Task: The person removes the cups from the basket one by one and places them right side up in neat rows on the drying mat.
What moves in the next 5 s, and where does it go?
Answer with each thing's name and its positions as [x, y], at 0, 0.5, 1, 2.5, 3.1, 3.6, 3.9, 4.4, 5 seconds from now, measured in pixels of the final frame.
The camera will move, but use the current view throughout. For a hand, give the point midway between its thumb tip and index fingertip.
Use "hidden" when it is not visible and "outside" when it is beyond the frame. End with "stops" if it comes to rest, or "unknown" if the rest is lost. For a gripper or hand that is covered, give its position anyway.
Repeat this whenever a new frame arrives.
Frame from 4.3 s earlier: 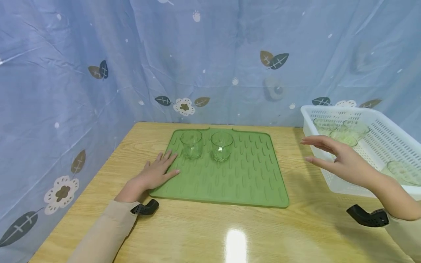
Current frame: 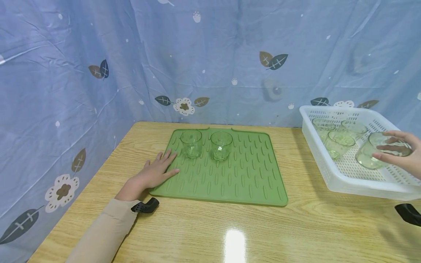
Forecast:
clear green glass cup: [374, 150] [363, 146] [349, 141] [279, 135] [263, 141] [254, 144] [253, 147] stops
right hand: [382, 139] [371, 134] [356, 133] [277, 127] [261, 132] [252, 136] [252, 138] [254, 140] [255, 140]

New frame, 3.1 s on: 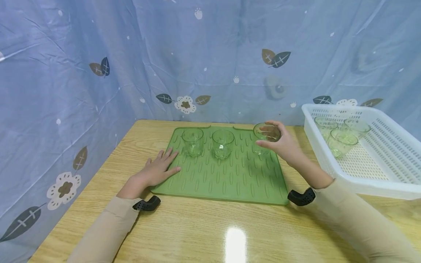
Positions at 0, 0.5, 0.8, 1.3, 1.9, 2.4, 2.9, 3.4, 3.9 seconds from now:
clear green glass cup: [264, 140] [255, 143] stops
right hand: [263, 131] [254, 134] [254, 137] [255, 139] [257, 138] [266, 130] [275, 132] [294, 135] [321, 133]

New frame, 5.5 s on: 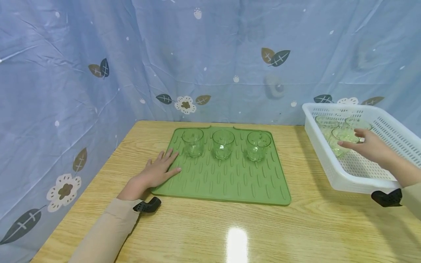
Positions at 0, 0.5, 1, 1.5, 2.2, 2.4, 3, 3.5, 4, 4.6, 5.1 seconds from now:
clear green glass cup: [341, 142] [342, 143] [338, 143] [339, 145] [339, 141] [339, 140] [342, 138] [346, 137] [349, 135] [329, 136] [306, 138]

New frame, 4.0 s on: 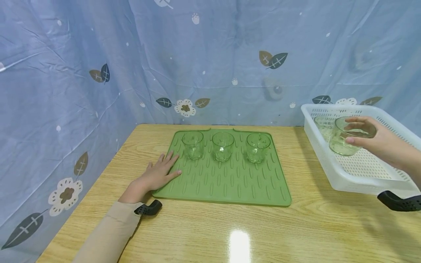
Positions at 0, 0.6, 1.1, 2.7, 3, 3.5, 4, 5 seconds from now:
clear green glass cup: [346, 136] [327, 137] [304, 139] [236, 162] [227, 164] [215, 167] [203, 174] [191, 177]
right hand: [345, 129] [329, 132] [303, 135] [232, 160] [222, 163] [210, 165] [199, 172] [186, 175]

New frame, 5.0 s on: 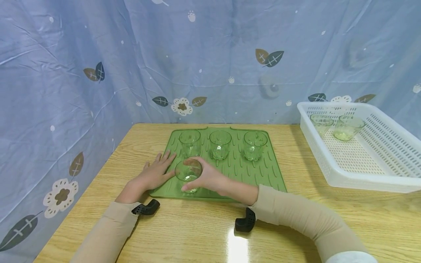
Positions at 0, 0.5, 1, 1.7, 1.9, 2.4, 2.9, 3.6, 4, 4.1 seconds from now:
right hand: [184, 174] [184, 174] [186, 173] [205, 170] [214, 167] [248, 143] [278, 120] [313, 90] [325, 86] [327, 88]

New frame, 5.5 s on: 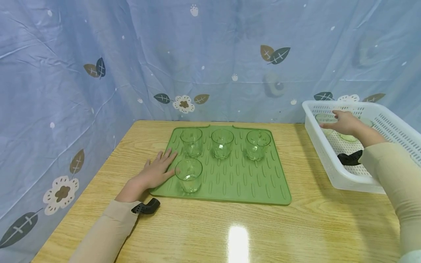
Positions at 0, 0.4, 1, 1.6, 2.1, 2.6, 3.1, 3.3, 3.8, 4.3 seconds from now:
clear green glass cup: [326, 125] [326, 125] [327, 126] [328, 124] [332, 119] [332, 117] [338, 110] [339, 110] [332, 111] [323, 108]

